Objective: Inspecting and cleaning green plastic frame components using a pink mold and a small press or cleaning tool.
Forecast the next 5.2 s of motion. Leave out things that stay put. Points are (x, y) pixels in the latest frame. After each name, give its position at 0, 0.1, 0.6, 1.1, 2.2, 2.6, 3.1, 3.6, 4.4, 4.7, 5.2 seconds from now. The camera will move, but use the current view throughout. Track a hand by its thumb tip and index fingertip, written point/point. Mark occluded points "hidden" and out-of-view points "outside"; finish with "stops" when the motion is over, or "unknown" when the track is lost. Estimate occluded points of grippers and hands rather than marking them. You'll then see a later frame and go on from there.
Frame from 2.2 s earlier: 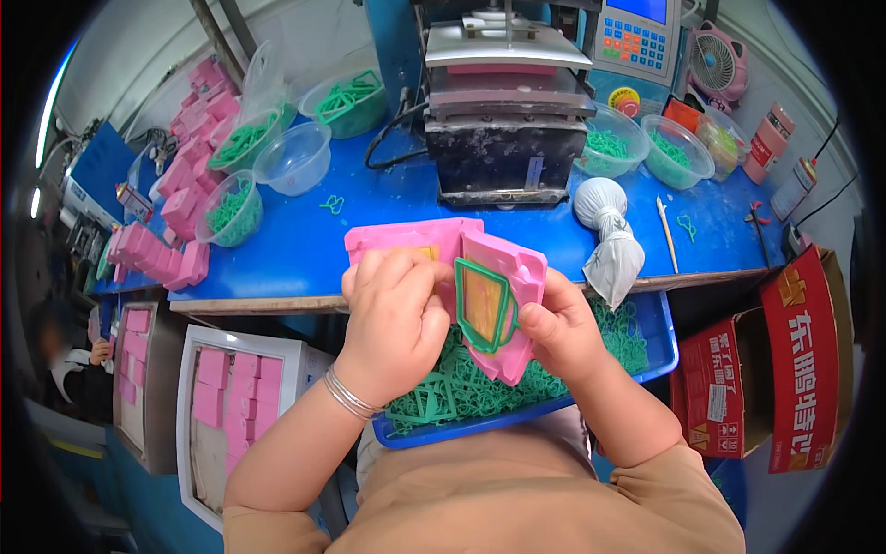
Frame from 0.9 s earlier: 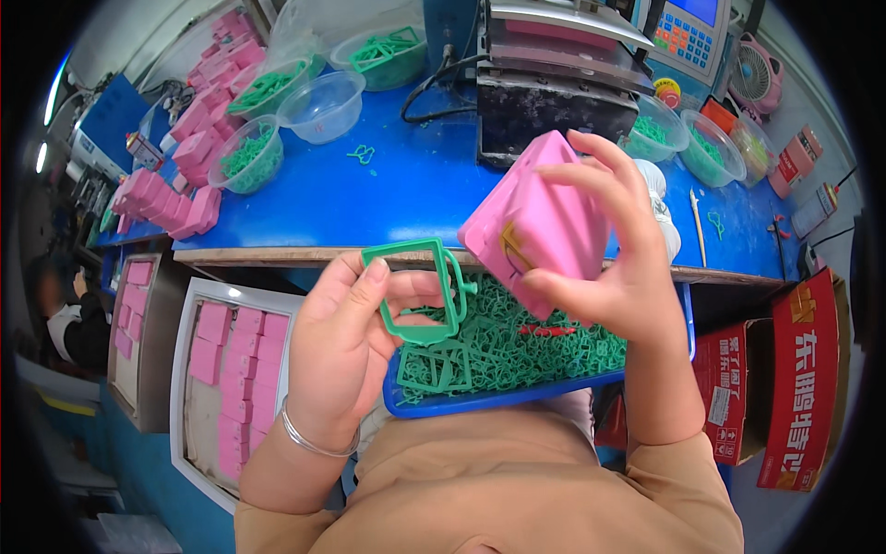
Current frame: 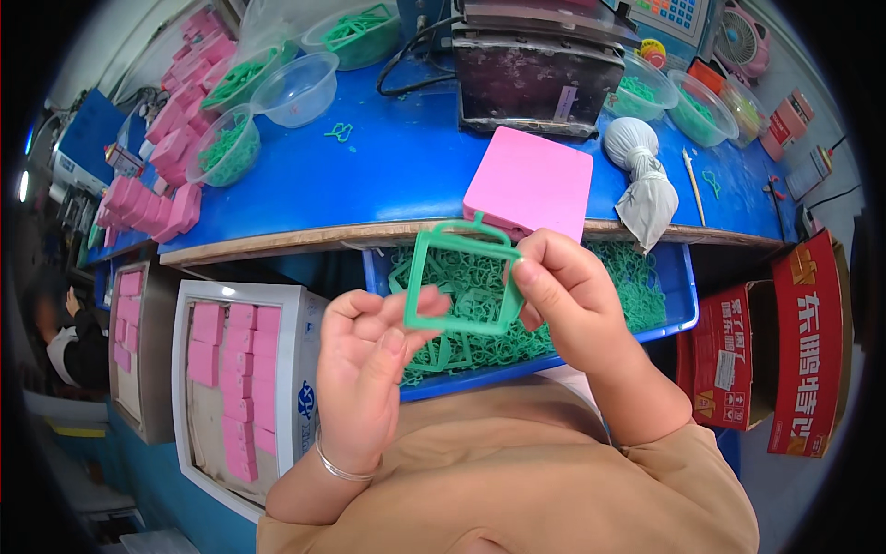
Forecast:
green ornate plastic frame: (462, 280) (461, 346) (467, 365) (486, 352) (466, 365) (441, 382) (458, 371) (460, 369) (479, 381) stops
left hand: (392, 327)/(401, 291) (408, 350)/(378, 272) (459, 375)/(463, 338) (453, 357)/(466, 327) (442, 349)/(448, 315) (453, 344)/(458, 311) (418, 353)/(441, 331) (414, 342)/(443, 336) (438, 342)/(466, 353) (438, 343)/(462, 351) (443, 347)/(454, 352)
right hand: (516, 268)/(520, 286) (510, 301)/(524, 307) (495, 339)/(513, 328) (512, 327)/(539, 350) (484, 366)/(510, 371) (476, 362)/(482, 384) (484, 367)/(486, 387) (484, 364)/(487, 385) (492, 329)/(496, 362) (492, 329)/(499, 368) (489, 348)/(499, 365)

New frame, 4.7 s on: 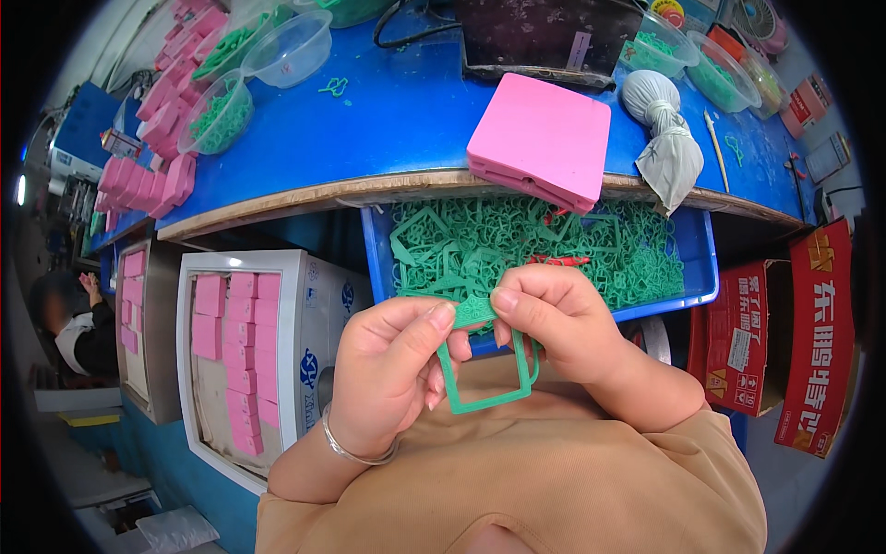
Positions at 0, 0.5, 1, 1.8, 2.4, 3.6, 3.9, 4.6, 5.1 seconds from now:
green ornate plastic frame: (482, 356) (479, 350) (475, 346) (471, 335) (467, 335) (486, 316) (485, 318) (483, 323) (476, 316)
left hand: (438, 308)/(465, 317) (444, 313)/(455, 318) (463, 332)/(462, 325) (450, 323)/(448, 314) (427, 308)/(445, 298) (415, 298)/(445, 301) (411, 303)/(444, 311) (410, 299)/(435, 306) (436, 312)/(446, 296)
right hand: (498, 293)/(506, 337) (495, 314)/(506, 334) (493, 324)/(504, 331) (505, 317)/(515, 322) (509, 318)/(523, 326) (536, 289)/(544, 310) (533, 288)/(541, 309) (535, 305)/(544, 320) (529, 302)/(539, 319)

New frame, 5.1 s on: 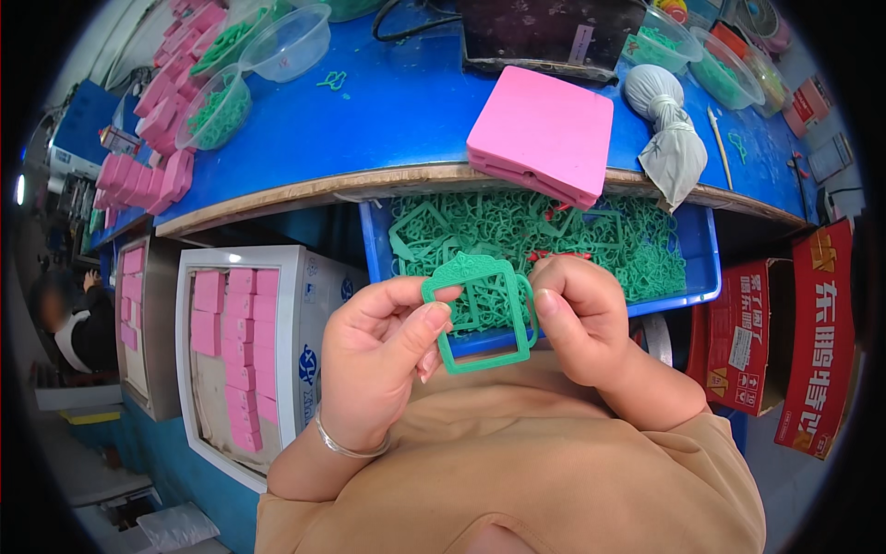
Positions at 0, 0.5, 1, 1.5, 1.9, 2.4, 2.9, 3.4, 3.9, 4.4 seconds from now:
green ornate plastic frame: (476, 313) (479, 297) (476, 282) (472, 281) (481, 275) (472, 308) (473, 317) stops
left hand: (435, 308)/(446, 292) (488, 368)/(491, 330) (483, 359)/(487, 325) (478, 360)/(481, 325) (480, 358)/(484, 326) (404, 299)/(448, 284) (405, 300)/(450, 300) (416, 305)/(452, 307) (420, 307)/(455, 310) (412, 306)/(439, 317)
right hand: (530, 299)/(540, 316) (532, 287)/(540, 306) (531, 283)/(539, 302) (530, 287)/(536, 303) (514, 324)/(517, 328) (509, 337)/(511, 344) (509, 341)/(511, 353) (508, 341)/(529, 347) unknown

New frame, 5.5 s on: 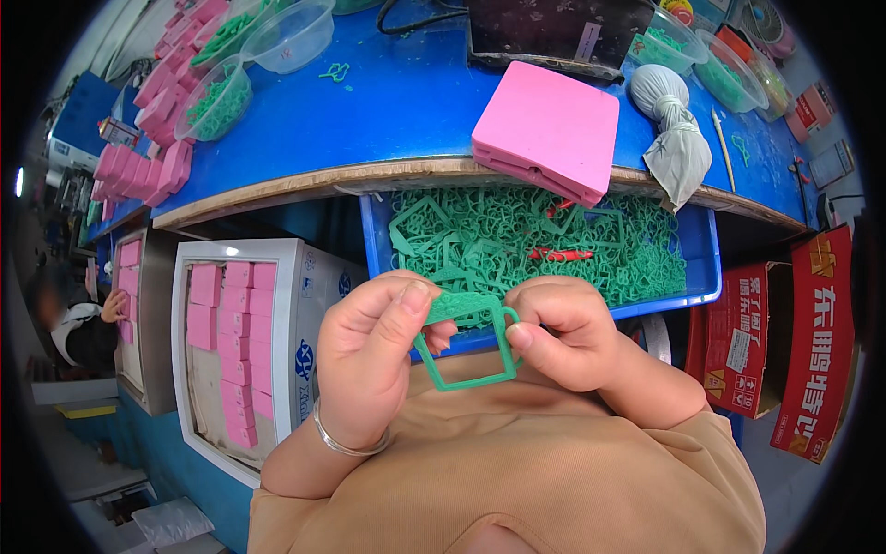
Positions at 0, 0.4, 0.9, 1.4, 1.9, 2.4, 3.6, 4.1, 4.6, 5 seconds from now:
green ornate plastic frame: (462, 341) (462, 342) (461, 341) (460, 341) (460, 341) hidden (475, 304) (473, 298) (479, 303) (480, 318)
left hand: (418, 294)/(446, 299) (420, 297)/(433, 314) stops

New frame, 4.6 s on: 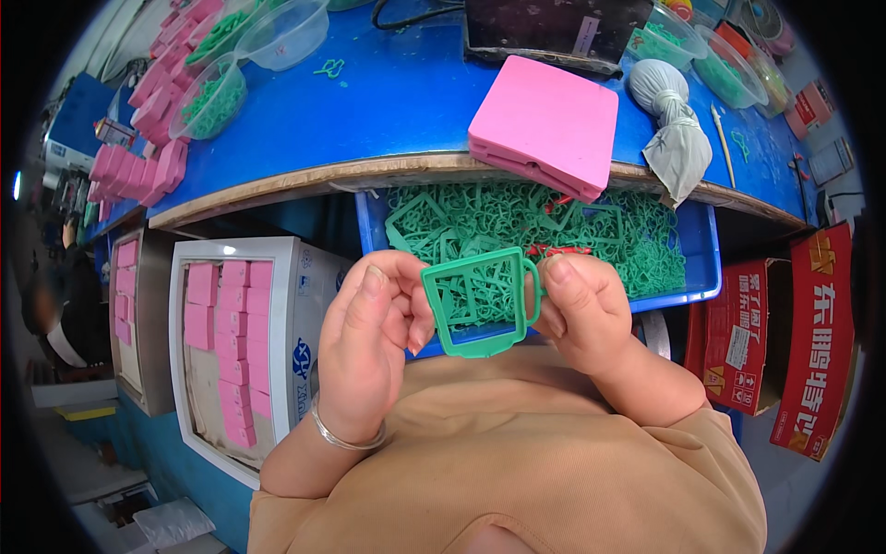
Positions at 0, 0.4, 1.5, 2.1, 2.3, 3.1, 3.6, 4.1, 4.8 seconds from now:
green ornate plastic frame: (476, 301) (477, 316) (476, 314) (480, 296) (481, 296) (484, 272) (476, 294) (472, 314) (458, 336)
left hand: (360, 268)/(412, 272) (430, 306)/(434, 324) (427, 303)/(430, 325) (486, 375)/(486, 321) (496, 382)/(494, 331) (447, 308)/(447, 259) (418, 293)/(422, 270) (470, 353)/(483, 302) (442, 314)/(455, 288)
right hand: (553, 259)/(560, 323) (554, 256)/(567, 327) (547, 267)/(553, 332) (553, 264)/(556, 328) (557, 263)/(555, 325) (555, 266)/(550, 319) (548, 254)/(550, 320) (536, 248)/(550, 325) (501, 326)/(507, 331)

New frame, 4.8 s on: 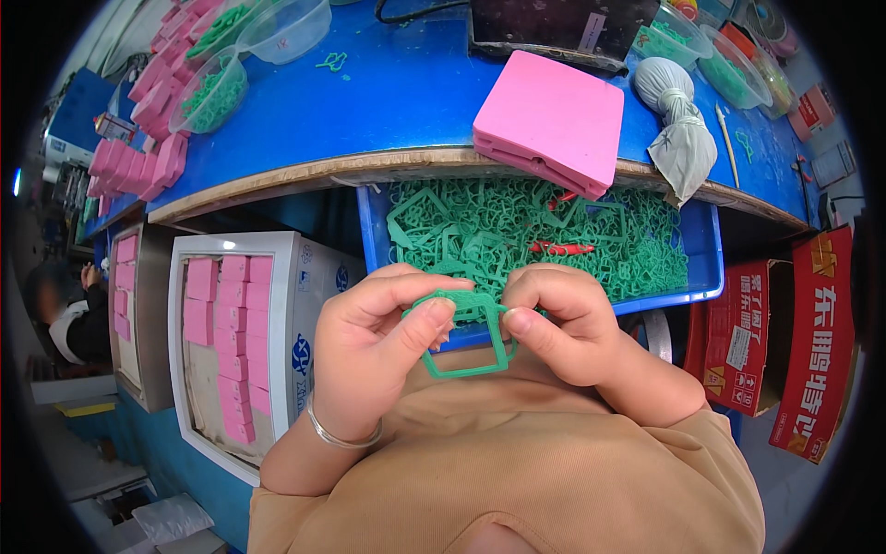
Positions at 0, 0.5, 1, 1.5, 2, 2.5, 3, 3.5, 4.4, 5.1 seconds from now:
green ornate plastic frame: (461, 334) (477, 317) (484, 309) (484, 309) (489, 301) (492, 299) (488, 295) (492, 283) (464, 264) (484, 278)
left hand: (445, 312)/(458, 285) (413, 305)/(447, 291) (427, 314)/(449, 316) (428, 314)/(446, 315) (431, 310)/(449, 314) (435, 313)/(452, 313) (450, 317)/(452, 306) (452, 317)/(460, 277) (457, 327)/(454, 331) (476, 339)/(467, 347)
right hand: (505, 324)/(510, 329) (528, 291)/(530, 315) (535, 278)/(534, 308) (530, 273)/(529, 306) (531, 278)/(541, 297) (534, 280)/(549, 298) (531, 281)/(548, 298) (537, 262)/(548, 288) (497, 319)/(510, 322) (528, 260)/(526, 286)

